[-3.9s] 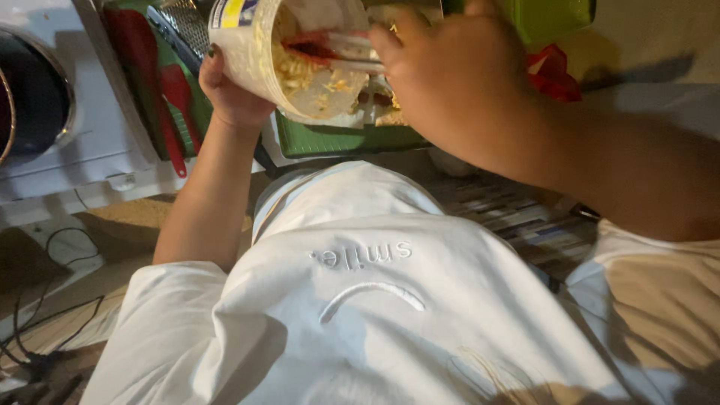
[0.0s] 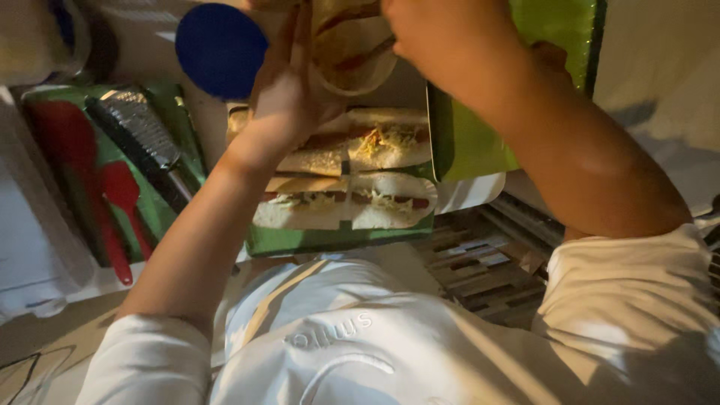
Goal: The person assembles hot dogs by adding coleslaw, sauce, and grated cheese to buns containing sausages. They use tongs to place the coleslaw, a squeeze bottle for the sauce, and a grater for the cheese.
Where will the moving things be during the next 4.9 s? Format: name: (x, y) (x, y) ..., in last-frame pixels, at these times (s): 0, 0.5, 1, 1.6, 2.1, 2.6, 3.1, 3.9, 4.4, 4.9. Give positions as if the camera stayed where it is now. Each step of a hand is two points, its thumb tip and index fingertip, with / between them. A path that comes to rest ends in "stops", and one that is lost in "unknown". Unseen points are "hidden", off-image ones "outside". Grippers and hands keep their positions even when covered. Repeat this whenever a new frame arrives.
clear plastic coleslaw tub: (351, 47) (350, 65) (350, 65) hidden hidden hidden hidden hidden hidden hidden
red-tipped metal tongs: (369, 36) (374, 38) (452, 65) (331, 141) (347, 146) (364, 147) (362, 125) (363, 138) (410, 135) (402, 140)
left hand: (342, 103)/(302, 5) (341, 104)/(299, 19) (239, 126)/(207, 80) (208, 147)/(174, 117) (206, 147)/(177, 123) (210, 151)/(182, 124) (211, 153)/(177, 124) (220, 146)/(195, 115) (235, 140)/(219, 115) (228, 136)/(235, 111)
right hand: (397, 48)/(405, 12) (412, 59)/(417, 28) (472, 122)/(490, 73) (370, 171)/(370, 134) (383, 166)/(386, 137) (399, 168)/(406, 137) (398, 146)/(402, 118) (398, 156)/(401, 130) (455, 164)/(458, 135) (435, 164)/(443, 134)

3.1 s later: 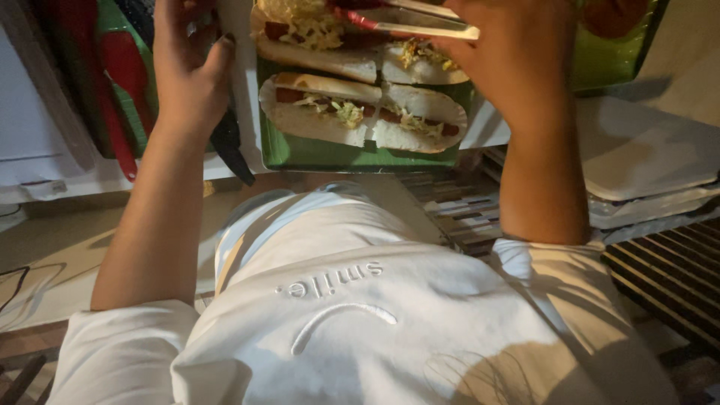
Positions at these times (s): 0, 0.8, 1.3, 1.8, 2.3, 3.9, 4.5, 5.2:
red-tipped metal tongs: (407, 18) (405, 37) (459, 36) (445, 45) (434, 43) (420, 74) (437, 66) (431, 41)
left hand: (228, 42)/outside (239, 33)/outside (251, 39)/(234, 5) (246, 26)/outside (244, 33)/(247, 15) outside (297, 4)/(294, 4) outside/(297, 2)
right hand: (444, 49)/(456, 12) (440, 63)/(450, 29) (503, 76)/(515, 40) (478, 78)/(495, 40) (459, 67)/(474, 32) (445, 106)/(460, 65) (452, 91)/(474, 55) (463, 70)/(478, 37)

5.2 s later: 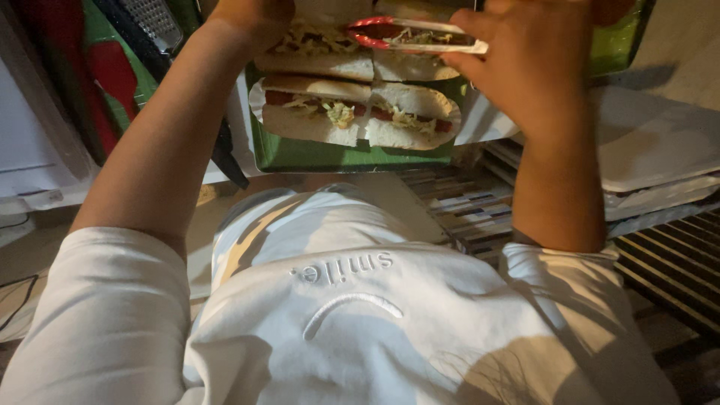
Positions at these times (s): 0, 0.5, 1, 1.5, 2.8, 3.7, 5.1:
red-tipped metal tongs: (419, 35) (419, 51) outside outside outside outside outside
orange-capped sauce squeeze bottle: hidden hidden outside outside outside (640, 72) (342, 127)
left hand: outside/(286, 4) (282, 6)/outside (425, 152)/(426, 136) (404, 134)/(398, 128) outside outside (306, 152)/(331, 96)
right hand: (452, 63)/(466, 29) (448, 83)/(465, 43) (455, 107)/(436, 102) (440, 67)/(414, 64) outside (482, 123)/(514, 68) (344, 104)/(322, 32)

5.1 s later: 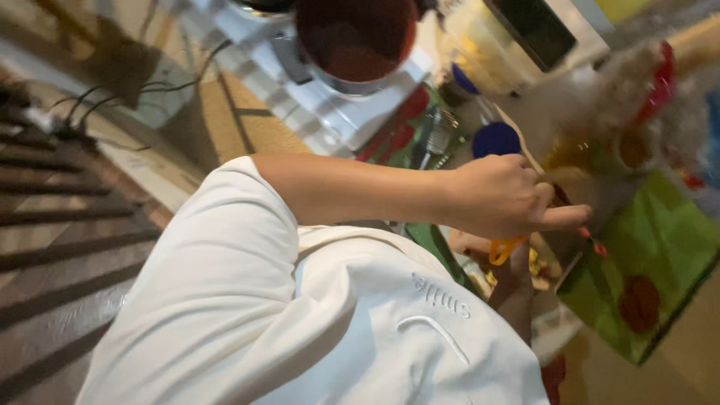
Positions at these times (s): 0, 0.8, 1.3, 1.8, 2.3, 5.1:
orange-capped sauce squeeze bottle: (495, 243) (547, 213) (505, 236) (475, 216) (535, 212) hidden
left hand: (529, 222)/(578, 210) (498, 248)/(546, 173) (450, 237)/(502, 205) (427, 231)/(469, 186) (493, 246)/(526, 180) (452, 266)/(472, 235)
right hand: (510, 234)/(512, 205) (557, 247)/(538, 210) (573, 258)/(569, 281) (578, 243)/(579, 256) (542, 254)/(520, 241) unknown

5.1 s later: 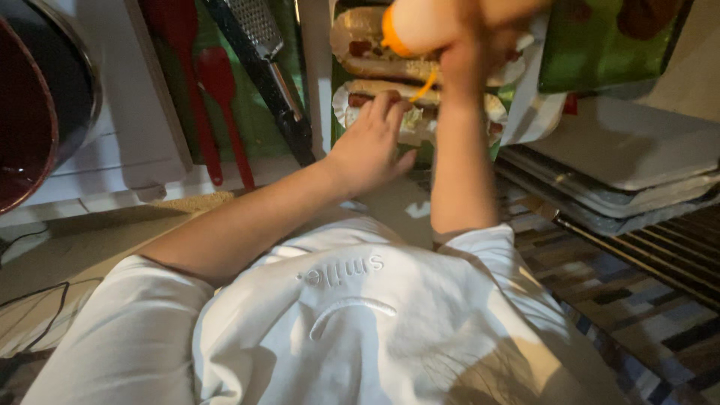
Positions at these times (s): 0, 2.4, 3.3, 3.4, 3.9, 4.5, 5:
orange-capped sauce squeeze bottle: hidden (473, 22) (490, 21) (518, 41) (560, 149) (554, 179) (538, 170)
green tray of hot dogs: (416, 85) (416, 85) (416, 85) (416, 85) (416, 85) (393, 87) (394, 81)
left hand: (411, 157)/(405, 105) (426, 155)/(427, 111) (440, 143)/(442, 104) (436, 151)/(443, 112) (421, 167)/(436, 139) (403, 179)/(422, 174) (350, 162)/(352, 154)

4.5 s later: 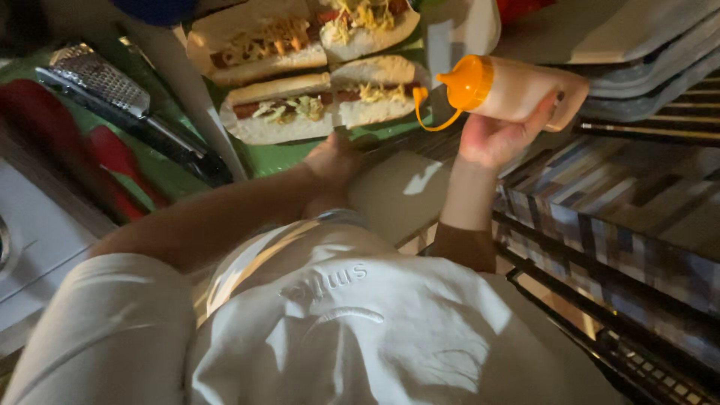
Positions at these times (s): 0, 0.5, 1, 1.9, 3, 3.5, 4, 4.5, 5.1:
orange-capped sauce squeeze bottle: (518, 91) (496, 89) (492, 79) (460, 41) (457, 22) (467, 46) (492, 79) (497, 86) (392, 74)
green tray of hot dogs: (313, 77) (310, 71) (296, 72) (297, 86) stops
left hand: (365, 161)/(381, 148) (304, 168)/(303, 159) (271, 149)/(271, 144) (375, 131)/(376, 110) (392, 142)/(385, 102) (403, 157)/(398, 114) (416, 178)/(416, 133) (401, 187)/(401, 150) (350, 202)/(338, 158)
right hand: (553, 103)/(544, 72) (526, 102)/(525, 78) (521, 92)/(515, 65) (460, 42)/(492, 18) (438, 42)/outside (446, 65)/(509, 24) (477, 87)/(540, 58) (487, 97)/(532, 76) (386, 81)/(416, 48)

